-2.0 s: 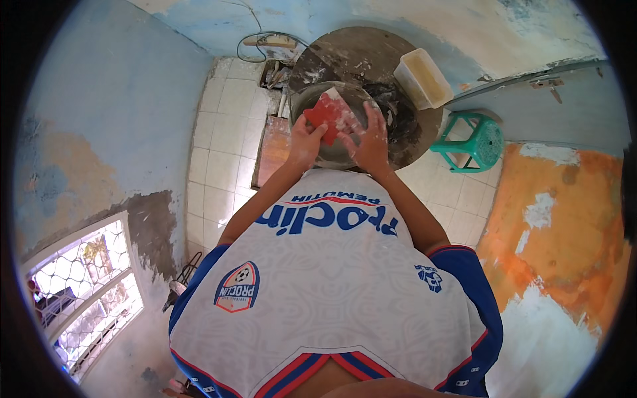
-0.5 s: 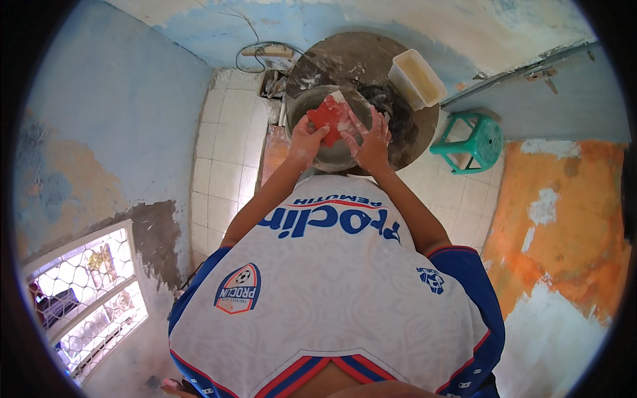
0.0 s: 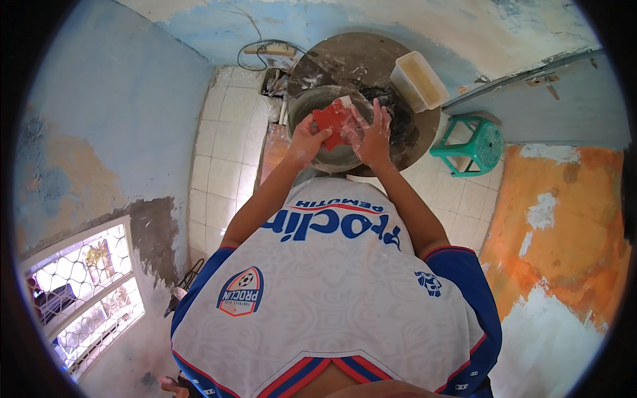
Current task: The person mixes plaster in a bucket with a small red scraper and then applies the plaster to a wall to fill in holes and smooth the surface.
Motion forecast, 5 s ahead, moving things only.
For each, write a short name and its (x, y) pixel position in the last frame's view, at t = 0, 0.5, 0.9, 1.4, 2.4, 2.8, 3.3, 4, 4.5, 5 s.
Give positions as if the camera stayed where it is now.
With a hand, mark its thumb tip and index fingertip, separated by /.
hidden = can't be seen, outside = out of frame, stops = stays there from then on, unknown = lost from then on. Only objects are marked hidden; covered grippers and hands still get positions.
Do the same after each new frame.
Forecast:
red plastic scraper: (334, 121) (333, 124) (334, 128) (331, 128) (330, 131) (327, 131) (324, 130) (325, 119) (325, 123) (326, 125)
left hand: (330, 131)/(328, 118) (328, 132)/(326, 120) (331, 136)/(329, 123) (328, 137)/(327, 123) (326, 141)/(325, 126) (325, 141)/(324, 127) (322, 139)/(322, 125) (315, 128)/(317, 116) stops

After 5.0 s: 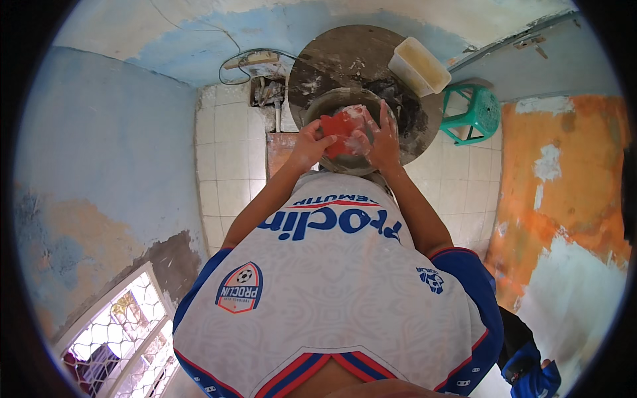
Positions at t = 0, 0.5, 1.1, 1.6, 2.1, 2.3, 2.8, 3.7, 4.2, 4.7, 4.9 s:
left hand: (335, 138)/(334, 126) (336, 137)/(335, 125) (336, 132)/(336, 119) (334, 133)/(333, 119) (336, 136)/(335, 124) (336, 137)/(336, 126) (345, 134)/(341, 128) (342, 138)/(343, 137) (339, 137)/(341, 136) (337, 130)/(338, 130) (340, 127)/(341, 127)
right hand: (355, 136)/(366, 108) (350, 135)/(359, 110) (348, 137)/(351, 113) (343, 133)/(347, 107) (358, 134)/(367, 110) (354, 137)/(363, 113) (364, 154)/(366, 152) (362, 145)/(362, 144) (365, 140)/(364, 139) (363, 149)/(362, 143) (356, 147)/(355, 140)

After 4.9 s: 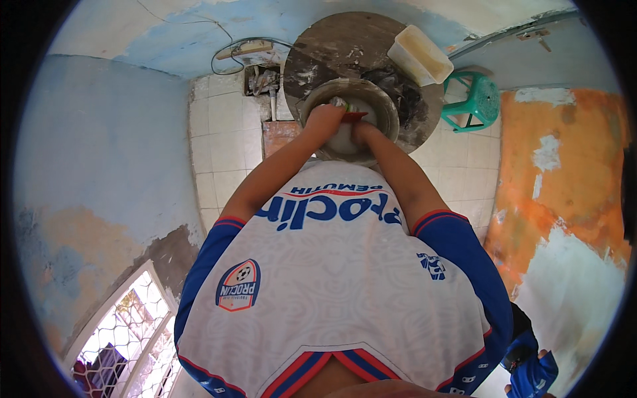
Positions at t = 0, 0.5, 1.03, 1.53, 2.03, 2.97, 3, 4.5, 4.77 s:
red plastic scraper: (352, 116) (354, 116) (352, 115) (349, 114) (347, 115) (349, 113) (350, 113) (358, 102) (347, 111)
left hand: (338, 118)/(339, 117) (338, 119)/(341, 117) (336, 116)/(337, 115) (333, 117)/(335, 115) (339, 121)/(336, 112) (342, 115)/(335, 98) (342, 115)/(335, 97) (340, 108)/(340, 107) (334, 113)/(334, 111)
right hand: (355, 137)/(353, 129) (371, 111)/(358, 114) (361, 113)/(354, 117) (356, 115)/(349, 119) (358, 111)/(357, 116) (360, 112)/(365, 112) (361, 113)/(365, 113) (377, 115)/(372, 110) (368, 120)/(363, 116)

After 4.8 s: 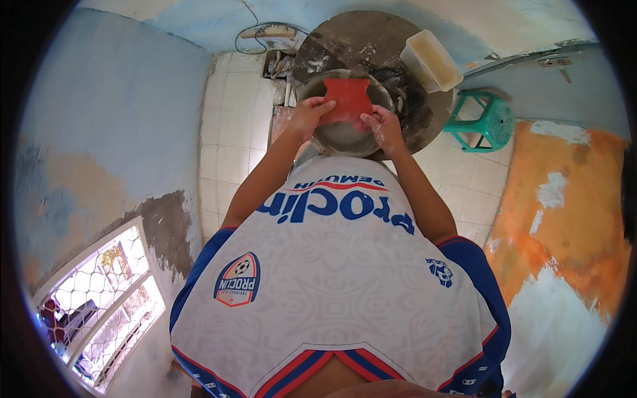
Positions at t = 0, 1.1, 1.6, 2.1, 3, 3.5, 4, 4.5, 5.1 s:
red plastic scraper: (346, 101) (359, 99) (354, 97) (362, 96) (374, 111) (364, 107) (361, 104) (372, 98) (373, 105)
left hand: (333, 101)/(334, 100) (344, 102)/(344, 103) (337, 93)/(340, 95) (343, 108)/(342, 110) (336, 113)/(336, 104) (341, 125)/(335, 118) (339, 110)/(337, 99) (342, 109)/(338, 102) (348, 119)/(346, 110)
right hand: (364, 113)/(361, 109) (375, 100)/(377, 92) (367, 108)/(369, 102) (368, 99)/(368, 92) (378, 109)/(383, 101) (364, 118)/(368, 104) (361, 109)/(361, 99) (378, 107)/(383, 92) (382, 113)/(385, 102)

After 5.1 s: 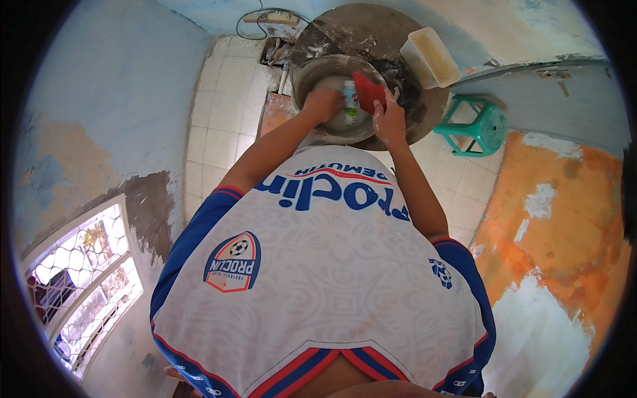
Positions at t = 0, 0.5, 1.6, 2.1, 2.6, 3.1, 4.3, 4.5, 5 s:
red plastic scraper: (368, 93) (353, 99) (349, 103) (351, 97) (353, 97) (352, 105) (348, 106) (348, 107) (353, 106)
left hand: (341, 106)/(340, 97) (333, 93)/(338, 87) (346, 105)/(350, 96) (343, 102)/(345, 98) (342, 98)/(342, 102) (347, 91)/(346, 91) (344, 84)/(349, 93) stops
right hand: (377, 101)/(381, 91) (375, 111)/(367, 95) (354, 112)/(357, 103) (357, 106)/(371, 99) unknown

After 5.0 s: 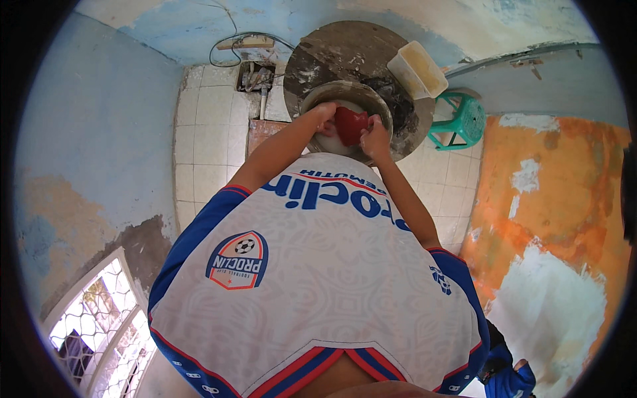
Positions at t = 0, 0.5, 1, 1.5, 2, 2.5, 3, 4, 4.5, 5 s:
left hand: (335, 109)/(342, 114) (338, 102)/(345, 117) (342, 113)/(344, 116) (340, 110)/(341, 112) (340, 106)/(340, 110) (344, 103)/(345, 106) (346, 103)/(345, 103) (330, 126)/(331, 106) (329, 115)/(334, 110) (330, 119)/(333, 116)
right hand: (362, 130)/(367, 122) (367, 130)/(370, 123) (371, 129)/(374, 124) (369, 130)/(373, 123) (371, 128)/(374, 122) (366, 130)/(369, 121) (368, 129)/(370, 120) (375, 127)/(376, 120) (363, 132)/(364, 125) (353, 133)/(353, 126)

